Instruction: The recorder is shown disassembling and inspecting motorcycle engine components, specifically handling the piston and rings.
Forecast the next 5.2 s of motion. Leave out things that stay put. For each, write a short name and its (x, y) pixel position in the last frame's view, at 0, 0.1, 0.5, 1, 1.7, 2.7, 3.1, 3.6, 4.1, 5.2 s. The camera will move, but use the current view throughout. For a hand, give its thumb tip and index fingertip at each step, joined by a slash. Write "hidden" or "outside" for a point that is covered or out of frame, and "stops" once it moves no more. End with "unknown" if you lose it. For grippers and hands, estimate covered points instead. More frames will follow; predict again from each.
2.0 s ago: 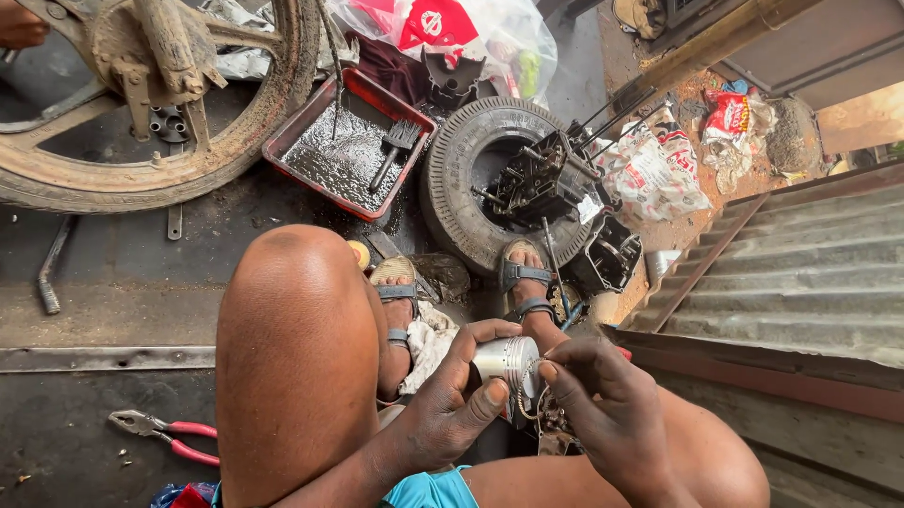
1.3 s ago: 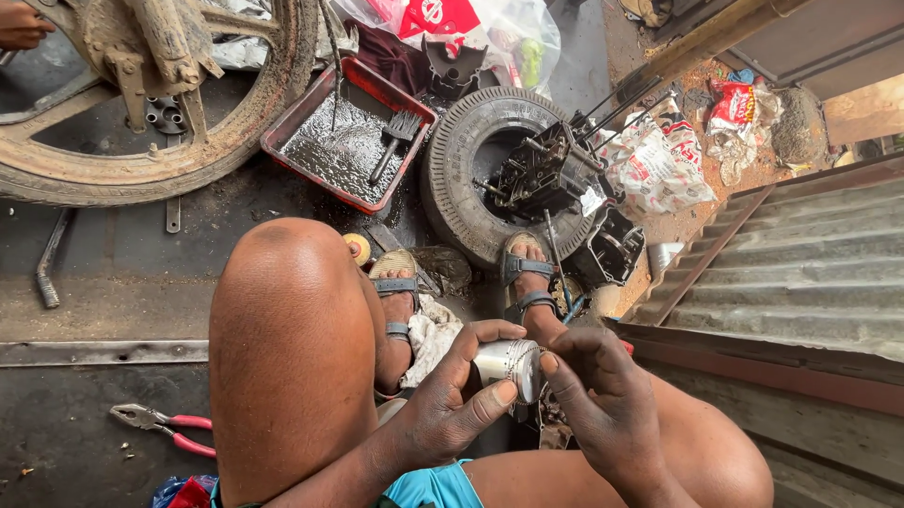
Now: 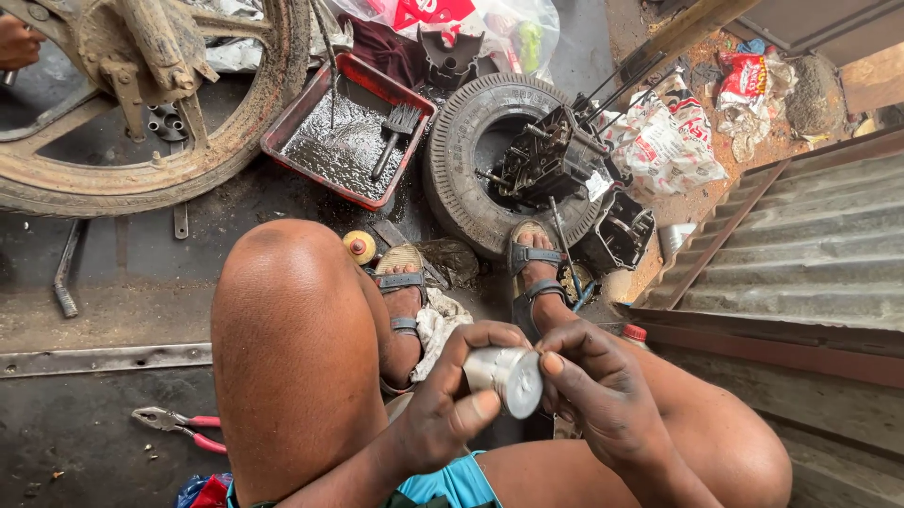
silver piston: (506, 378) (509, 391) (513, 429) (511, 445) (509, 456) (497, 438) (478, 370) (465, 300) (396, 262) (399, 266)
small red and white cardboard box: (517, 379) (517, 379) (517, 379) (517, 379) (517, 379) (517, 379) (517, 379) (517, 379) (541, 384) (494, 389)
thin oil ring: (511, 378) (518, 393) (523, 433) (523, 452) (525, 464) (515, 448) hidden hidden hidden hidden
left hand: (489, 391)/(512, 338) (497, 411)/(518, 349) (498, 463)/(528, 390) (486, 483)/(530, 414) (501, 501)/(536, 424) (485, 489)/(516, 416) (465, 379)/(498, 344) (441, 298)/(471, 291) (396, 267)/(406, 258) (389, 252)/(405, 254)
right hand: (553, 361)/(545, 357) (558, 367)/(550, 363) (572, 404)/(559, 402) (566, 418)/(557, 421) (565, 428)/(557, 425) (548, 435)/(544, 418) (552, 406)/(543, 384) (747, 410)/(727, 402) (556, 400)/(558, 395) (512, 390)/(507, 389)

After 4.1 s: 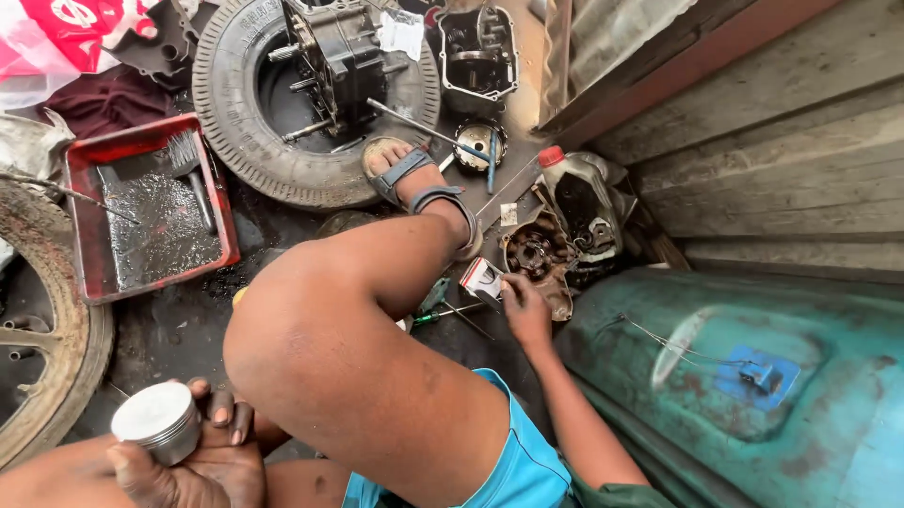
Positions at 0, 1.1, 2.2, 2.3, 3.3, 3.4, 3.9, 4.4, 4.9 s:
silver piston: (158, 423) (176, 413) (167, 415) (169, 414) (182, 409) (185, 407) stops
small red and white cardboard box: (484, 281) (470, 304) (462, 297) (462, 297) (459, 317) (459, 317) (456, 319) (451, 303) (451, 301)
left hand: (143, 444)/(185, 390) (133, 432)/(183, 386) (129, 435)/(178, 390) (126, 434)/(179, 392) (139, 428)/(181, 383) (146, 422)/(185, 382) (150, 424)/(190, 385) (150, 430)/(189, 392) (153, 423)/(196, 385)
right hand: (503, 285)/(504, 277) (481, 294)/(480, 294) (459, 293)/(467, 304) (459, 292)/(468, 304) (453, 318)/(455, 306) (449, 318)/(453, 306) (442, 321)/(445, 318) (444, 314)/(447, 309) (440, 314)/(441, 311)

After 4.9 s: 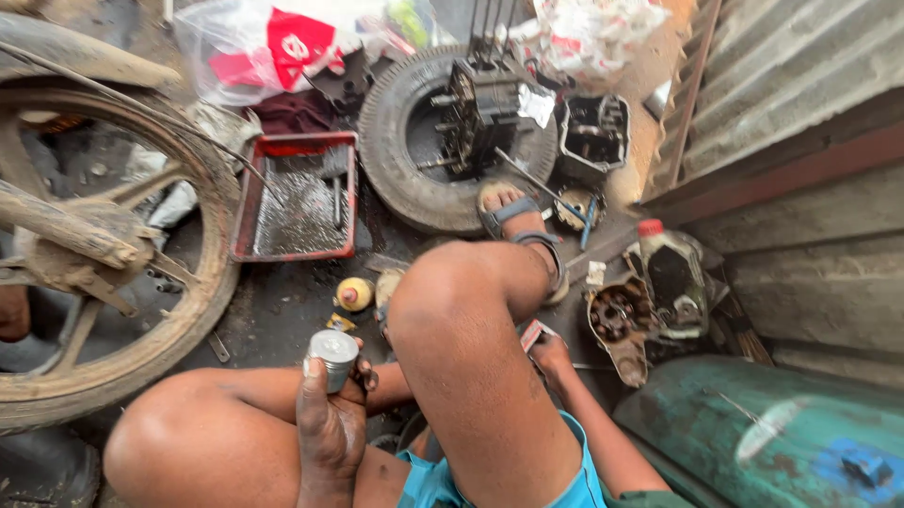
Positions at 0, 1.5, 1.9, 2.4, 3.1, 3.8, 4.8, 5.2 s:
silver piston: (333, 358) (331, 352) (328, 338) (339, 342) (343, 345) (339, 351) stops
bunch of piston rings: hidden (569, 328) (598, 377) (559, 388) (560, 386) (558, 378) (556, 370) (555, 368)
left hand: (309, 358)/(339, 339) (310, 353)/(341, 336) (314, 343)/(338, 321) (328, 342)/(346, 321) (331, 344)/(349, 323) (331, 350)/(348, 328) stops
right hand: (522, 345)/(522, 343) (580, 330)/(576, 327) (598, 385)/(595, 382) (566, 391)/(566, 388) (564, 388)/(563, 386) (564, 378)/(561, 375) (565, 378)/(564, 377) (570, 378)/(569, 379)

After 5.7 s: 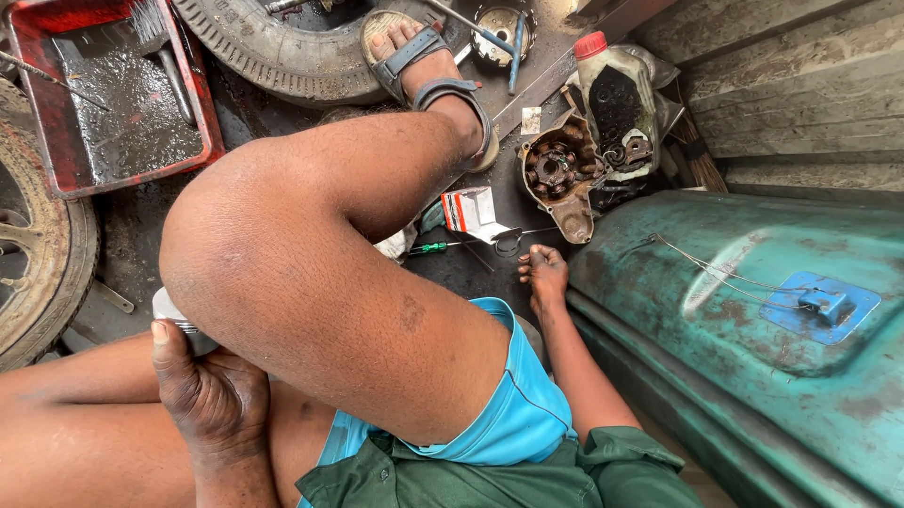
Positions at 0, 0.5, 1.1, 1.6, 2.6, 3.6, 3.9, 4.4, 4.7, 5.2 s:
silver piston: (178, 320) (178, 321) (184, 318) hidden hidden (179, 300) (178, 300) (152, 284) stops
small red and white cardboard box: (470, 210) (470, 210) (470, 210) (469, 223) (487, 209) (498, 197) (484, 182) stops
left hand: (152, 328)/(187, 285) (152, 328)/(190, 285) (159, 324)/(194, 282) (175, 310)/(212, 276) (163, 304)/(199, 269) (159, 306)/(199, 274) (157, 304)/(196, 273) (145, 293)/(175, 259) (148, 298)/(181, 259) (142, 300)/(174, 262)
right hand: (533, 246)/(531, 249) (534, 245)/(532, 248) (521, 256)/(525, 253) (483, 225)/(501, 208) (507, 215)/(513, 212) (531, 208)/(520, 209) (535, 221)/(530, 218) (524, 246)/(534, 236) (509, 244)/(526, 226) (510, 238)/(521, 231)

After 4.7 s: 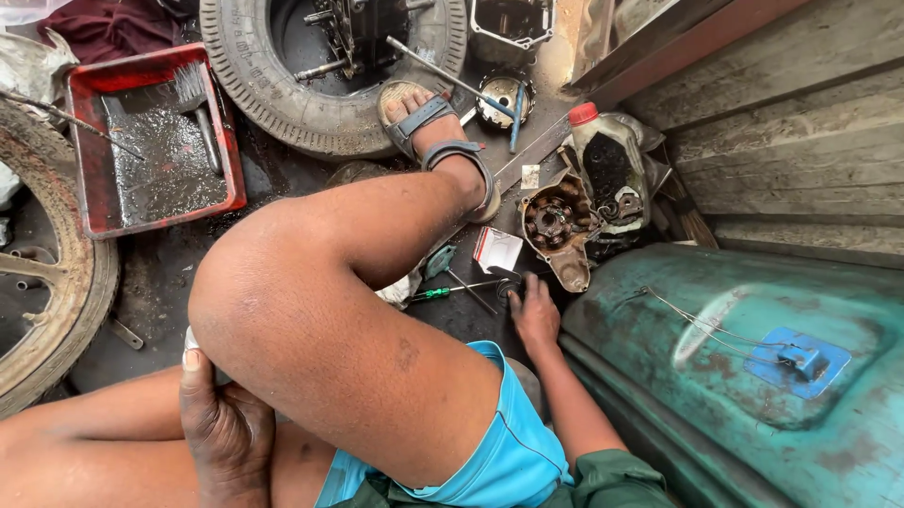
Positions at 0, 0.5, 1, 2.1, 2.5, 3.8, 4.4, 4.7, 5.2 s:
silver piston: (192, 343) (190, 341) (204, 388) (289, 454) (294, 438) (294, 412) (299, 414) (294, 413) (294, 423)
bunch of piston rings: (510, 294) (507, 291) (520, 292) (285, 403) (279, 396) (278, 372) (302, 363) (289, 359) (263, 394)
left hand: (188, 355)/(215, 318) (184, 357)/(210, 320) (132, 390)/(192, 353) (276, 433)/(305, 403) (279, 413)/(305, 393) (280, 388)/(299, 376) (290, 389)/(310, 375) (281, 389)/(303, 375) (281, 395)/(297, 380)
right hand: (510, 294)/(525, 276) (511, 289)/(521, 281) (534, 288)/(532, 278) (348, 349)/(342, 325) (352, 350)/(343, 317) (419, 304)/(418, 297) (377, 336)/(376, 320) (374, 330)/(372, 316) (336, 396)/(305, 390)

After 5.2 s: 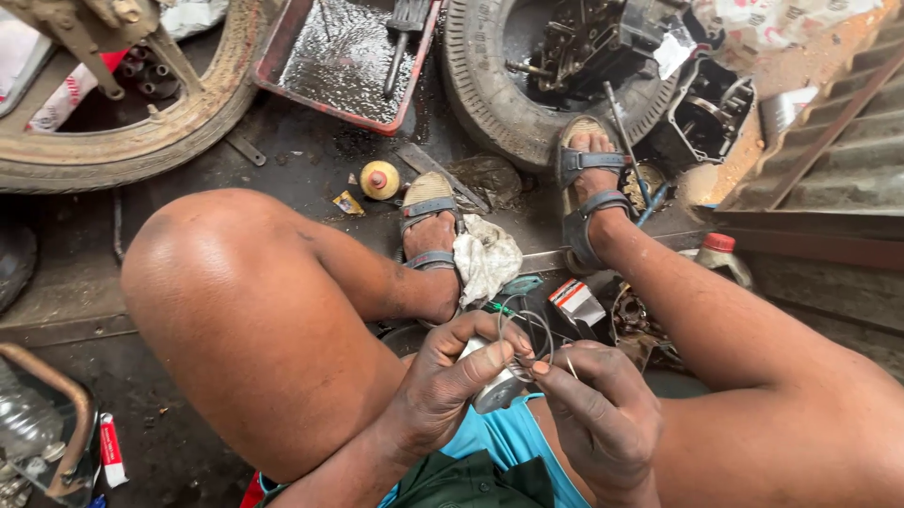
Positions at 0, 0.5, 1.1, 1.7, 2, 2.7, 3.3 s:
bunch of piston rings: (525, 344) (524, 336) (531, 340) (537, 351) (543, 355) (532, 347) (533, 339)
left hand: (499, 350)/(514, 346) (496, 353)/(512, 352) (498, 357)/(511, 360) (496, 366)/(512, 374) (503, 369)/(519, 378) stops
right hand: (536, 380)/(541, 361) (537, 374)/(544, 356) (541, 372)/(555, 357) (611, 383)/(617, 355) (609, 383)/(601, 340) (580, 348)/(605, 332) (544, 370)/(547, 344)

